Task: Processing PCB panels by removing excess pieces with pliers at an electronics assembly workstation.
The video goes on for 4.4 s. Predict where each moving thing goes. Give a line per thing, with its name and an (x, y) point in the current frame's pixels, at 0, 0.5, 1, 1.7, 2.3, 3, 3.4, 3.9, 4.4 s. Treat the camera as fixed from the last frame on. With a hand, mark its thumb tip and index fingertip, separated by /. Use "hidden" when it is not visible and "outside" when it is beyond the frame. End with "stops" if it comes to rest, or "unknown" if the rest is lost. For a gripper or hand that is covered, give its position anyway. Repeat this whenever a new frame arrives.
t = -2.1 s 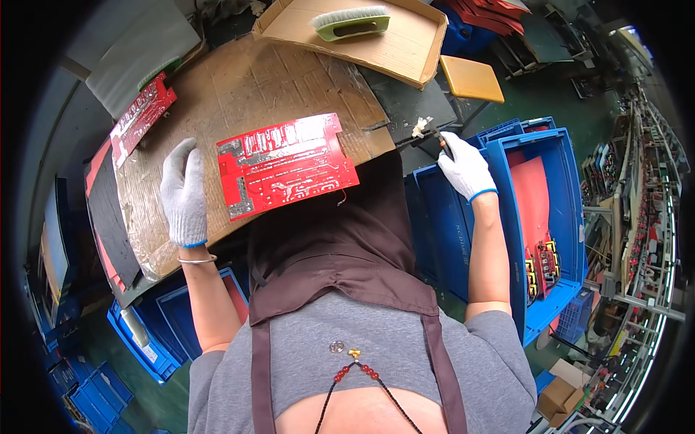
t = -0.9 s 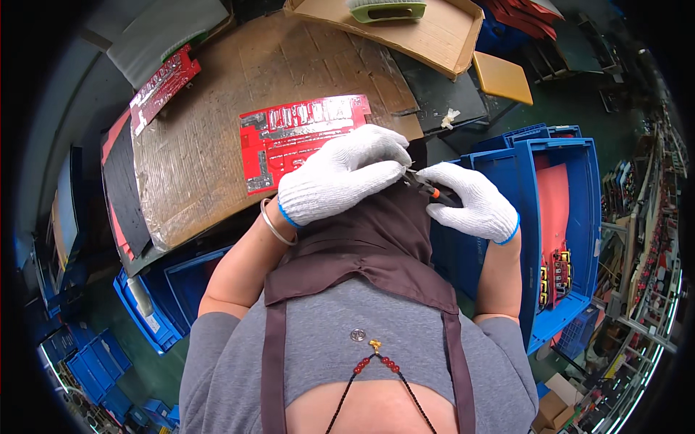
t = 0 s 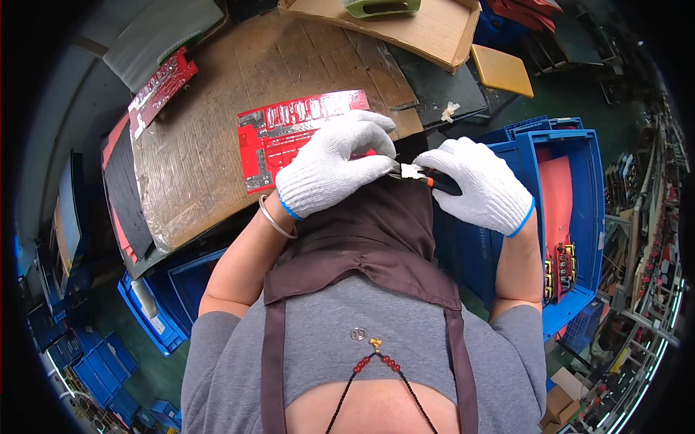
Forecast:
red circuit board: (300, 136) (300, 136) (300, 136) (300, 136) (300, 136) (300, 136) (300, 136) (293, 137) (283, 144)
cutting pliers with black and orange handles: (428, 178) (426, 174) (415, 156) (410, 154) (459, 146) (470, 128) (467, 133) (431, 171) (414, 189)
left hand: (382, 164)/(385, 154) (373, 148)/(380, 142) (350, 123)/(375, 121) (353, 126)/(373, 125) (285, 108)/(315, 94) (177, 124)/(201, 106) (170, 133)/(191, 115) (239, 109)/(249, 111) (241, 127)/(252, 117)
right hand: (441, 191)/(421, 163) (437, 187)/(415, 159) (415, 173)/(410, 135) (412, 168)/(404, 136) (451, 154)/(455, 133) (474, 143)/(479, 128) (468, 145)/(473, 131) (431, 181)/(409, 171) (403, 218)/(401, 177)

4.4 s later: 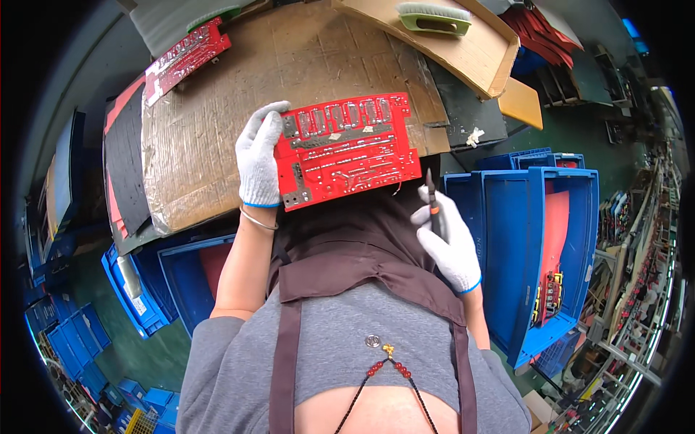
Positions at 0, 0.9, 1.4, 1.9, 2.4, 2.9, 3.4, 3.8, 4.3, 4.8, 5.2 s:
red circuit board: (347, 149) (342, 129) (341, 130) (340, 130) (342, 129) (355, 130) (350, 127) (334, 129) stops
cutting pliers with black and orange handles: (433, 207) (403, 126) (405, 125) (406, 122) (412, 124) (493, 165) (504, 161) (391, 135) (381, 128) (381, 127) (377, 132)
right hand: (419, 234)/(421, 194) (416, 150)/(406, 108) (418, 145)/(406, 111) (417, 142)/(406, 105) (424, 141)/(411, 109) (488, 182)/(495, 160) (497, 179)/(508, 157) (405, 154)/(391, 118) (399, 147)/(379, 113) (400, 145)/(376, 114) (395, 150)/(378, 115)

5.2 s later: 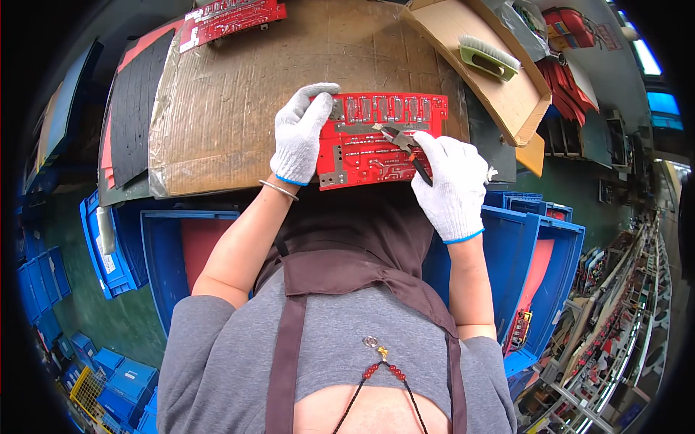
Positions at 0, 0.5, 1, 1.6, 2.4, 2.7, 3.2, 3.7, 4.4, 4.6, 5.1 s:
cutting pliers with black and orange handles: (412, 151) (412, 155) (411, 152) (467, 179) (503, 201) (492, 201) (456, 201) (445, 201) (451, 199) (450, 198) (443, 206)
left hand: (322, 99)/(333, 91) (325, 100)/(334, 91) (324, 99)/(334, 91) (319, 97)/(329, 89) (305, 94)/(314, 86) (313, 96)/(323, 87) stops
right hand: (422, 172)/(418, 135) (418, 176)/(414, 142) (420, 172)/(418, 135) (462, 195)/(473, 171) (493, 216)/(508, 198) (482, 215)/(493, 198) (456, 220)/(465, 190) (440, 221)/(453, 194) (448, 217)/(461, 190) (447, 219)/(458, 192) (437, 220)/(449, 194)

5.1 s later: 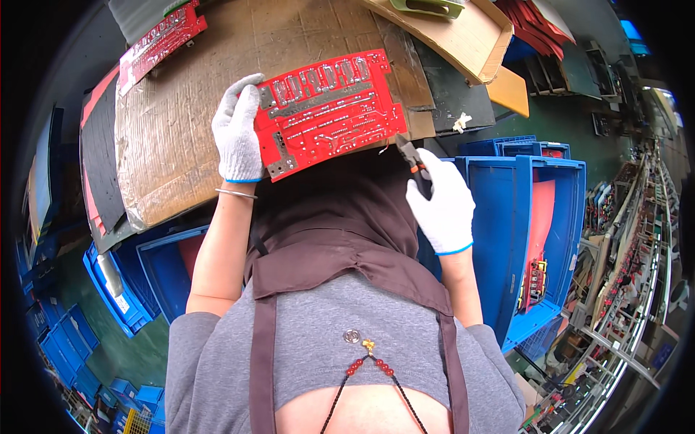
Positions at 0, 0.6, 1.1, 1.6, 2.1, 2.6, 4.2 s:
cutting pliers with black and orange handles: (416, 165) (389, 175) (406, 170) (407, 170) (415, 168) (416, 166) (376, 180)
right hand: (413, 182)/(419, 151) (391, 193)/(392, 160) (403, 191)/(410, 157) (404, 188)/(409, 156) (410, 190)/(417, 158) (413, 186)/(419, 155) (385, 199)/(382, 164)

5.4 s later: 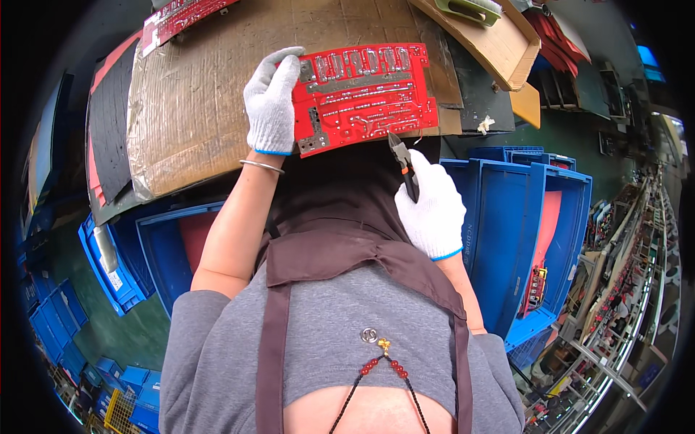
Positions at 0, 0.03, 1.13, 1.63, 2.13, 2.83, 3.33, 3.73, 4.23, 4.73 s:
cutting pliers with black and orange handles: (406, 166) (406, 166) (371, 175) (344, 178) (336, 190) (349, 180) (342, 193) (391, 170) (378, 160) (392, 151)
right hand: (403, 189)/(408, 154) (404, 189)/(408, 153) (376, 195)/(373, 158) (351, 201)/(344, 162) (346, 208)/(337, 171) (358, 203)/(350, 163) (354, 208)/(342, 173) (384, 190)/(388, 154) (384, 182)/(384, 139) (406, 171)/(392, 135)

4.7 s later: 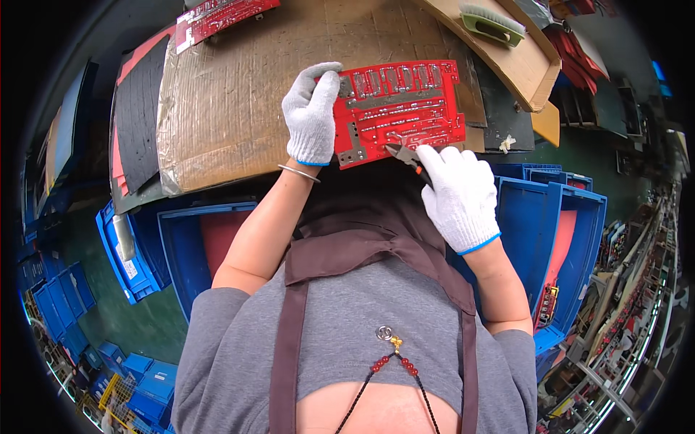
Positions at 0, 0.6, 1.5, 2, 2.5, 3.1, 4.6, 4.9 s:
cutting pliers with black and orange handles: (419, 166) (416, 165) (411, 167) (411, 168) (417, 165) (410, 162) (405, 209) (441, 184)
right hand: (431, 186)/(420, 151) (431, 182)/(418, 151) (428, 186)/(421, 150) (425, 188)/(419, 152) (426, 189)/(420, 155) (422, 184)/(415, 148) (408, 246)/(390, 213) (431, 218)/(437, 181)

